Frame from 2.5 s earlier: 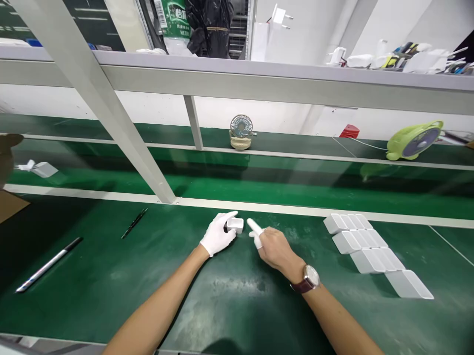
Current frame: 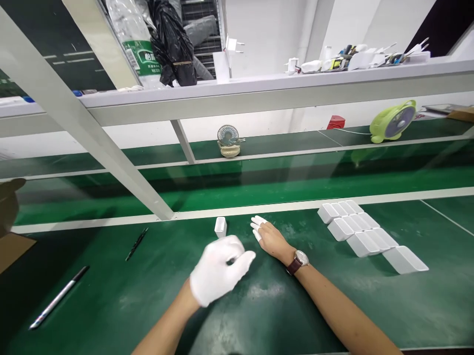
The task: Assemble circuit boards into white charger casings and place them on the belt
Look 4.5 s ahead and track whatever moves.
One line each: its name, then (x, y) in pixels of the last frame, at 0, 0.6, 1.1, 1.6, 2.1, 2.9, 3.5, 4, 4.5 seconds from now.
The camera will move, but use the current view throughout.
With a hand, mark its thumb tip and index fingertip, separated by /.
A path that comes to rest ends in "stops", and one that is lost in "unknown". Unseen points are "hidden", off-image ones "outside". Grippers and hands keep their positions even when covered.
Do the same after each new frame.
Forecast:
left hand: (242, 253)/(235, 266) (245, 250)/(258, 258) (244, 259)/(261, 259) (247, 256)/(261, 258) (245, 258)/(260, 259) (252, 249)/(260, 253) (260, 254)/(265, 257) (208, 214)/(205, 208) (221, 228)/(216, 214)
right hand: (255, 231)/(248, 224) (247, 247)/(238, 237) (247, 251)/(237, 241) (246, 252)/(237, 237) (246, 251)/(237, 237) (247, 250)/(236, 236) (246, 254)/(238, 237) (245, 247)/(238, 238) (246, 245)/(238, 237)

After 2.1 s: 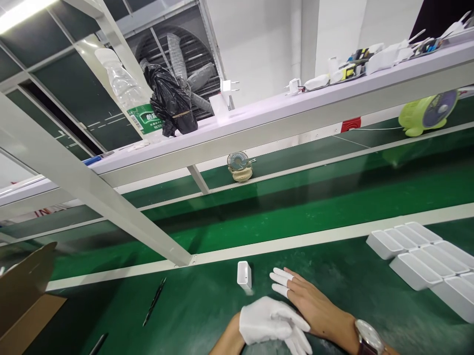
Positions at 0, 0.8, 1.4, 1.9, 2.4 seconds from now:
left hand: (289, 336)/(310, 330) (296, 318)/(307, 321) (310, 329)/(317, 328) (232, 265)/(227, 254) (250, 279)/(240, 257)

